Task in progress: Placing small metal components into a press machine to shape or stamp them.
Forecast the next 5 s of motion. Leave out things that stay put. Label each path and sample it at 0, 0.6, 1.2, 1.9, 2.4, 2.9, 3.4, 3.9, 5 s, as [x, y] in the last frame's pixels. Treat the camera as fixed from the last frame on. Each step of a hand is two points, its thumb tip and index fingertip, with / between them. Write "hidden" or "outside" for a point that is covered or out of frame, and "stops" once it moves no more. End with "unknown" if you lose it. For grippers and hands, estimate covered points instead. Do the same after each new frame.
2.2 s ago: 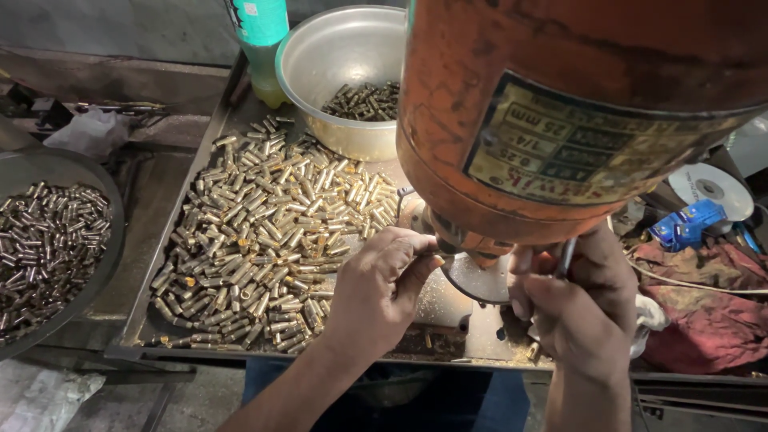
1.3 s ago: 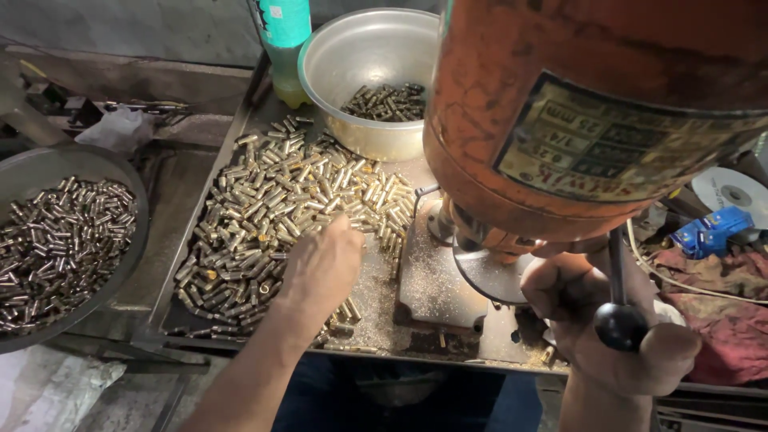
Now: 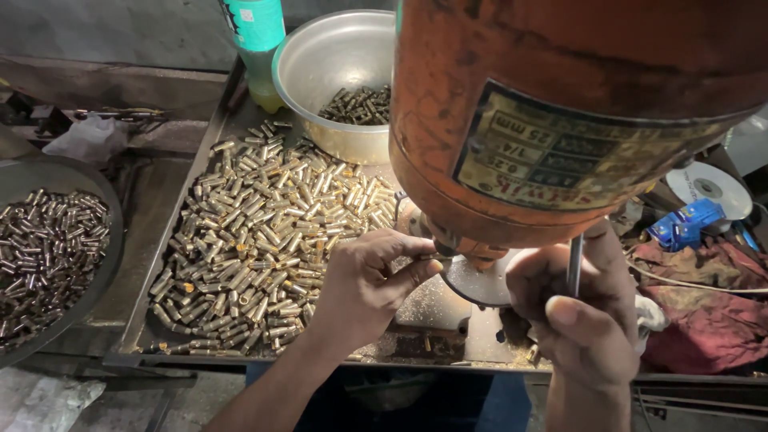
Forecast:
press lever with black ball knob: [569, 307] [592, 327] [602, 327] [598, 327] [590, 322] [552, 293] [595, 325] [600, 326] [563, 299]
left hand: [434, 268]/[431, 250] [435, 268]/[434, 250] [343, 267]/[338, 268] [391, 260]/[400, 247] [431, 264]/[428, 244] [431, 266]/[428, 247] [422, 263]/[421, 241] [338, 282]/[339, 281] [433, 266]/[430, 247]
right hand: [558, 301]/[556, 210] [622, 320]/[537, 216] [649, 342]/[538, 218] [659, 343]/[539, 202] [641, 331]/[548, 203] [550, 290]/[556, 208] [668, 354]/[543, 210] [679, 343]/[551, 207] [564, 295]/[553, 216]

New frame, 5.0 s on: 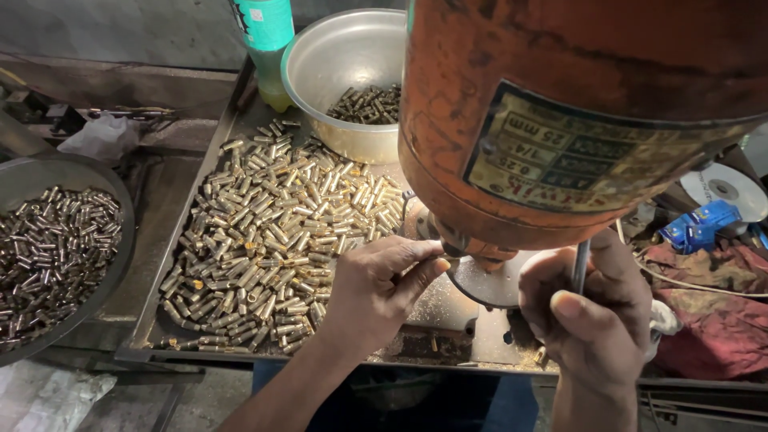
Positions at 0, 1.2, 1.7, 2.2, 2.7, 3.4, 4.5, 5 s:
press lever with black ball knob: [574, 302] [608, 329] [609, 329] [606, 329] [569, 302] [607, 330] [602, 327] [586, 320]
small brass pin: hidden hidden [389, 244] [439, 253] [444, 256] hidden hidden hidden
left hand: [441, 267]/[438, 248] [346, 266]/[357, 268] [394, 257]/[396, 240] [437, 265]/[436, 248] [438, 264]/[434, 247] [383, 228]/[387, 225] [426, 270]/[426, 252] [441, 261]/[435, 243]
right hand: [574, 298]/[564, 217] [659, 330]/[542, 241] [662, 335]/[551, 220] [682, 344]/[549, 228] [563, 297]/[551, 237] [654, 331]/[554, 224] [662, 332]/[536, 245] [608, 316]/[568, 207]

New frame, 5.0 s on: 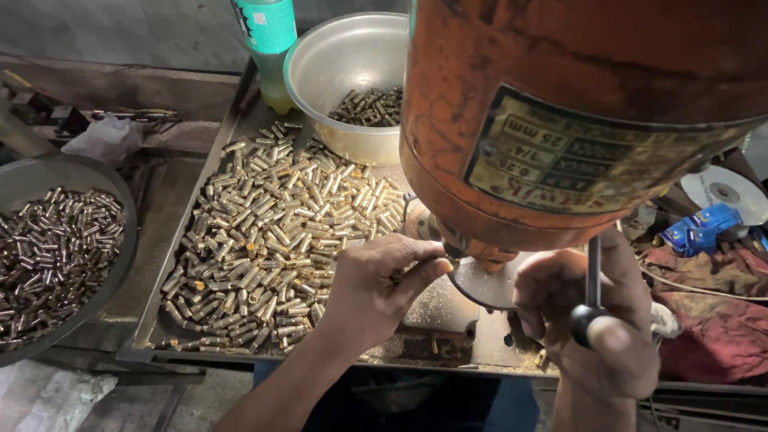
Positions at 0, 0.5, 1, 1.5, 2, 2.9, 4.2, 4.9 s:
press lever with black ball knob: [590, 325] [562, 292] [612, 332] [610, 332] [610, 334] [611, 335] [607, 334] [618, 335]
left hand: [445, 266]/[439, 248] [447, 269]/[441, 251] [333, 199]/[341, 211] [339, 205]/[353, 234] [350, 213]/[352, 209] [423, 264]/[418, 245] [440, 267]/[439, 250] [342, 220]/[340, 220]
right hand: [613, 322]/[572, 212] [565, 289]/[560, 233] [672, 336]/[564, 230] [674, 339]/[566, 224] [672, 340]/[561, 217] [687, 349]/[560, 232] [651, 333]/[553, 236] [669, 334]/[552, 271]

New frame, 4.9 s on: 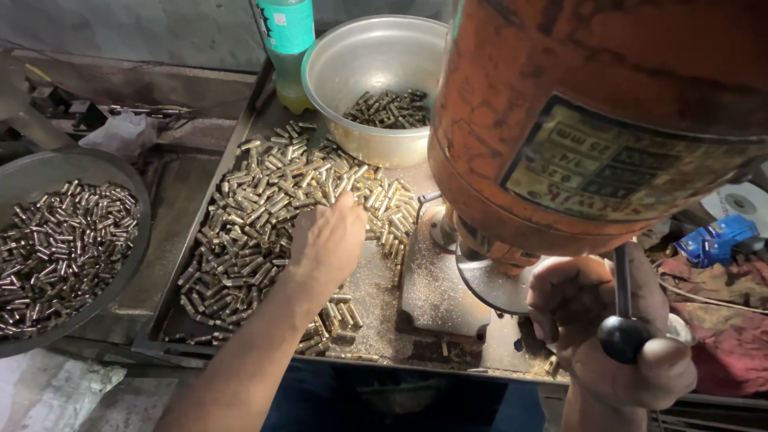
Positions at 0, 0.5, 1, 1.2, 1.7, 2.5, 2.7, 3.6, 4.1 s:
press lever with black ball knob: [625, 340] [623, 342] [588, 324] [577, 309] [610, 336] [616, 334] [612, 335] [583, 312] [611, 331]
small brass pin: hidden [443, 257] [456, 263] [457, 264] [454, 262] hidden hidden hidden hidden
left hand: [350, 221]/[348, 221] [435, 265]/[437, 249] [451, 269]/[446, 253] [453, 271]/[447, 255] [449, 269]/[446, 251] [348, 197]/[347, 212] [372, 205]/[370, 205] [454, 266]/[448, 249] [452, 265]/[449, 247]
right hand: [677, 339]/[559, 276] [718, 381]/[581, 213] [598, 315]/[586, 222] [579, 302]/[576, 242] [654, 334]/[565, 248] [659, 332]/[570, 233] [662, 332]/[562, 235] [583, 299]/[576, 238] [646, 325]/[566, 243]

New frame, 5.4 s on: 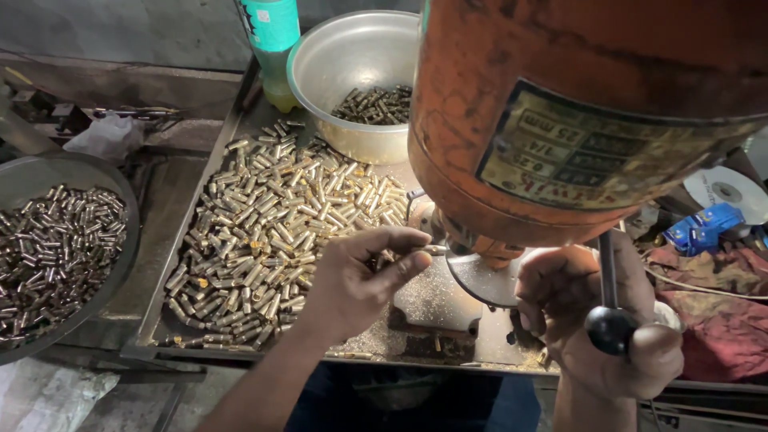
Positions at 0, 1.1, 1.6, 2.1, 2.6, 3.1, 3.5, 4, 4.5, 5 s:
press lever with black ball knob: [611, 329] [607, 329] [613, 322] [609, 324] [608, 328] [610, 326] [581, 313] [573, 303] [618, 327] [619, 324]
left hand: [427, 261]/[426, 247] [445, 267]/[442, 249] [360, 25]/[359, 33] [353, 184]/[356, 187] [373, 193]/[370, 193] [441, 265]/[442, 246] [447, 267]/[444, 250] [448, 270]/[444, 252] [322, 201]/[328, 207] [345, 240]/[340, 245]
right hand: [678, 329]/[570, 233] [661, 330]/[568, 216] [670, 322]/[564, 229] [672, 322]/[554, 234] [680, 335]/[553, 245] [694, 348]/[556, 238] [593, 304]/[569, 228] [582, 297]/[561, 247] [694, 348]/[569, 248] [679, 356]/[595, 274]

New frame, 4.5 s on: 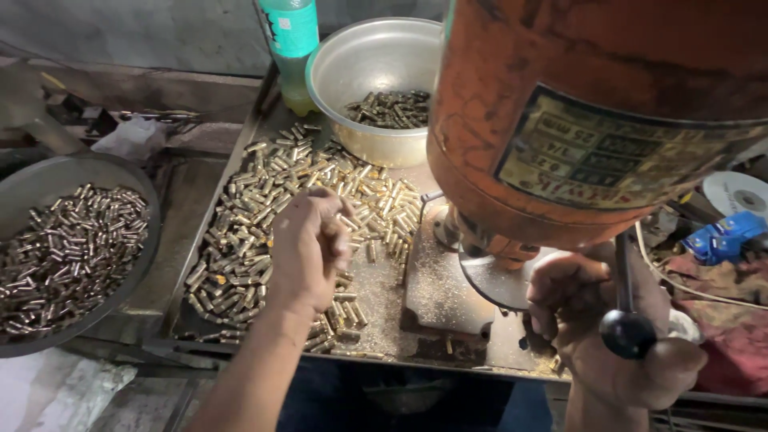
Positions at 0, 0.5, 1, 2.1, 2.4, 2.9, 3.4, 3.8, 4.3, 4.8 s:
press lever with black ball knob: [628, 334] [629, 330] [636, 337] [578, 300] [633, 339] [635, 339] [629, 334] [626, 335] [581, 307] [625, 334]
small brass pin: hidden hidden hidden hidden hidden hidden [430, 251] [459, 257] [462, 260] [440, 247]
left hand: [334, 202]/[339, 209] [355, 242]/[349, 247] [447, 271]/[449, 254] [462, 270]/[457, 251] [457, 272]/[454, 251] [374, 248]/[365, 250] [414, 259]/[425, 250] [456, 265]/[455, 249] [458, 267]/[455, 250] [433, 254]/[433, 242]
right hand: [705, 355]/[579, 253] [690, 362]/[605, 280] [689, 355]/[612, 244] [591, 294]/[608, 249] [695, 385]/[594, 256] [693, 385]/[597, 248] [695, 382]/[599, 242] [694, 392]/[590, 268] [593, 301]/[604, 250] [684, 372]/[604, 252]

